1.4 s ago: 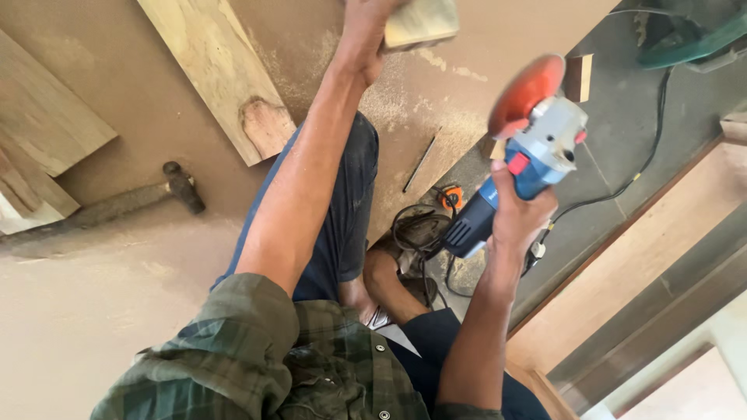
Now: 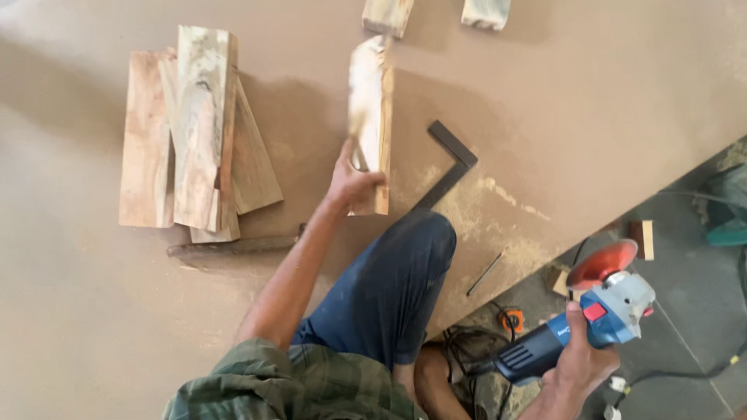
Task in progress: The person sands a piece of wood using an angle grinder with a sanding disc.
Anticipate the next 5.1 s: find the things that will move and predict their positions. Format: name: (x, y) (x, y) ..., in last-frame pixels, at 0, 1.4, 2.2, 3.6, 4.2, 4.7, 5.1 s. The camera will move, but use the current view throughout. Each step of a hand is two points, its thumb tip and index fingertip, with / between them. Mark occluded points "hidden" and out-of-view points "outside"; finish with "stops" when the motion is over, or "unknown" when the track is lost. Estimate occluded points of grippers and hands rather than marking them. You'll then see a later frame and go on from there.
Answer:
blue angle grinder with orange sanding disc: (593, 317) (583, 289) (557, 242) (634, 279) (613, 290) (513, 237) (482, 212)
pale wooden plank with a reddish knot: (371, 126) (544, 196) (548, 199) (536, 194) (526, 195) (528, 191) (504, 179)
left hand: (384, 176)/(349, 137) (477, 183)/(481, 155) (470, 187)/(479, 156) (467, 186)/(472, 160) (469, 156)/(464, 151) (456, 145)/(449, 145) (430, 130)/(430, 130)
right hand: (572, 305)/(588, 303) (551, 286)/(574, 285) (531, 249)/(561, 252) (604, 279)/(622, 285) (585, 288)/(606, 291) (488, 247)/(523, 235) (460, 226)/(496, 221)

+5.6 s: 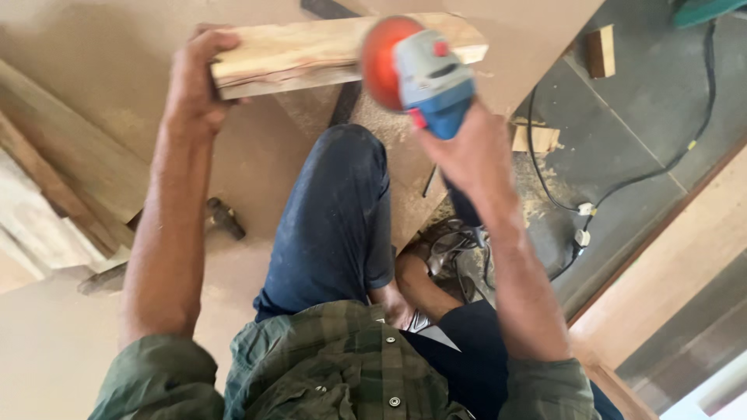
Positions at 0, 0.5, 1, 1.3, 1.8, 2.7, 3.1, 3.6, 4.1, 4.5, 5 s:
blue angle grinder with orange sanding disc: (437, 100) (553, 112) (511, 104) (501, 106) (400, 111) (312, 125) (439, 63) (507, 76) (414, 134) (349, 143) (482, 97)
pale wooden plank with a reddish knot: (348, 54) (318, 49) (323, 18) (333, 20) (286, 52) (306, 66) (271, 80) (274, 74) (359, 34) (369, 40) (310, 64)
left hand: (225, 33)/(232, 28) (196, 42)/(208, 35) (199, 58)/(210, 41) (256, 84)/(221, 59) (237, 131)/(198, 75) (234, 140)/(206, 88) (208, 150)/(188, 100) (182, 124)/(128, 61) (244, 42)/(266, 42) (251, 47)/(268, 47) (189, 71)/(210, 70)
right hand: (414, 129)/(442, 103) (521, 125)/(541, 117) (476, 124)/(501, 109) (467, 125)/(491, 107) (374, 149)/(399, 106) (305, 162)/(343, 116) (415, 94)/(441, 71) (476, 100)/(493, 87) (391, 169)/(418, 130) (336, 173)/(373, 141) (458, 122)/(487, 102)

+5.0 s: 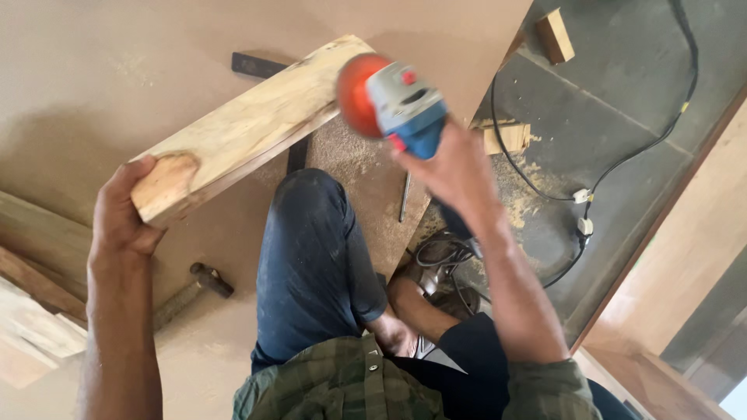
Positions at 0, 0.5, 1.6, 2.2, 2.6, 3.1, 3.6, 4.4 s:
blue angle grinder with orange sanding disc: (416, 124) (505, 111) (515, 187) (512, 204) (496, 207) (438, 187) (423, 188) (433, 201)
pale wooden plank with a reddish knot: (259, 126) (294, 100) (329, 39) (370, 37) (372, 49) (399, 70) (375, 82) (360, 97)
left hand: (146, 161)/(169, 154) (190, 169)/(205, 156) (309, 100)/(324, 95) (328, 66)/(396, 76) (321, 53)/(388, 56) (344, 57)/(402, 69) (340, 69)/(383, 67) (343, 78)/(371, 70)
right hand: (396, 154)/(425, 126) (472, 129)/(488, 113) (480, 197)/(498, 187) (475, 212)/(500, 203) (459, 214)/(486, 202) (406, 200)/(443, 182) (404, 201)/(454, 180) (407, 207)/(449, 188)

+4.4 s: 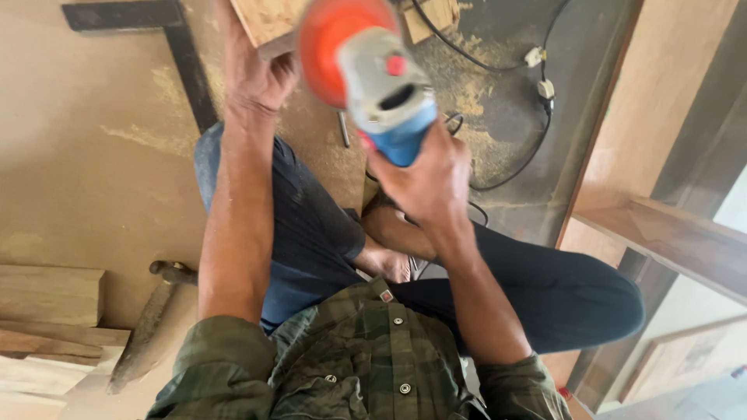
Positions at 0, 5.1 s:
blue angle grinder with orange sanding disc: (394, 124) (456, 106)
right hand: (368, 139)/(408, 104) (415, 120)/(448, 93)

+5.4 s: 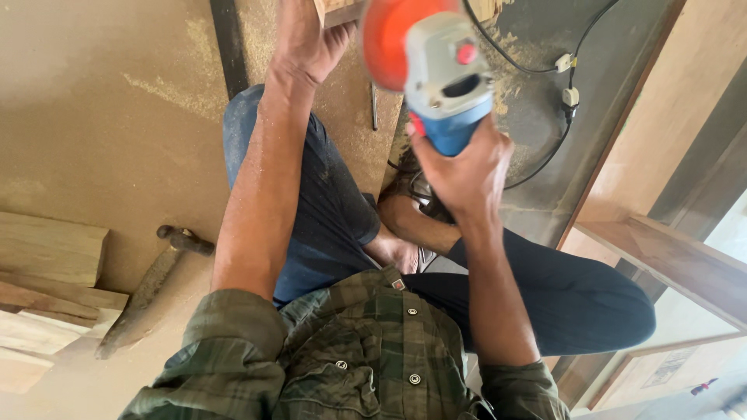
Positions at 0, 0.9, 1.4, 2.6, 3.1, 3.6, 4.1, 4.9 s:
blue angle grinder with orange sanding disc: (448, 112) (500, 108) (464, 114) (415, 94) (398, 105) (424, 101) (459, 93) (421, 101)
pale wooden plank with a reddish knot: (341, 9) outside outside outside outside outside outside outside
right hand: (414, 125)/(453, 92) (460, 114)/(489, 95) (424, 127)/(456, 104) (377, 108)/(409, 77) (368, 118)/(406, 85) (387, 112)/(419, 81) (416, 106)/(449, 82) (383, 119)/(416, 86)

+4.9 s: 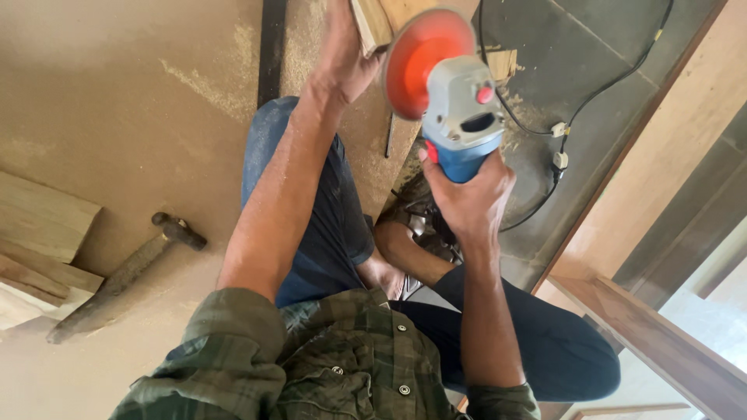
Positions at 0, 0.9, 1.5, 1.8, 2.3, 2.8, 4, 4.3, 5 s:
blue angle grinder with orange sanding disc: (462, 142) (501, 140) (450, 137) (500, 131) (437, 143) (495, 134) (484, 119) (456, 134) (442, 141)
pale wooden plank with a reddish knot: (392, 14) (394, 21) (384, 16) (382, 24) (350, 13) (351, 16) (360, 16) (359, 16) (368, 14)
left hand: outside (402, 43)/outside outside (380, 51)/outside outside outside outside outside (372, 5)/outside
right hand: (425, 151)/(459, 128) (460, 148)/(493, 132) (420, 152)/(450, 128) (461, 142)/(494, 124) (415, 159)/(458, 128) (457, 145)/(487, 128) (448, 131)/(480, 114) (427, 143)/(458, 120) (414, 151)/(445, 128)

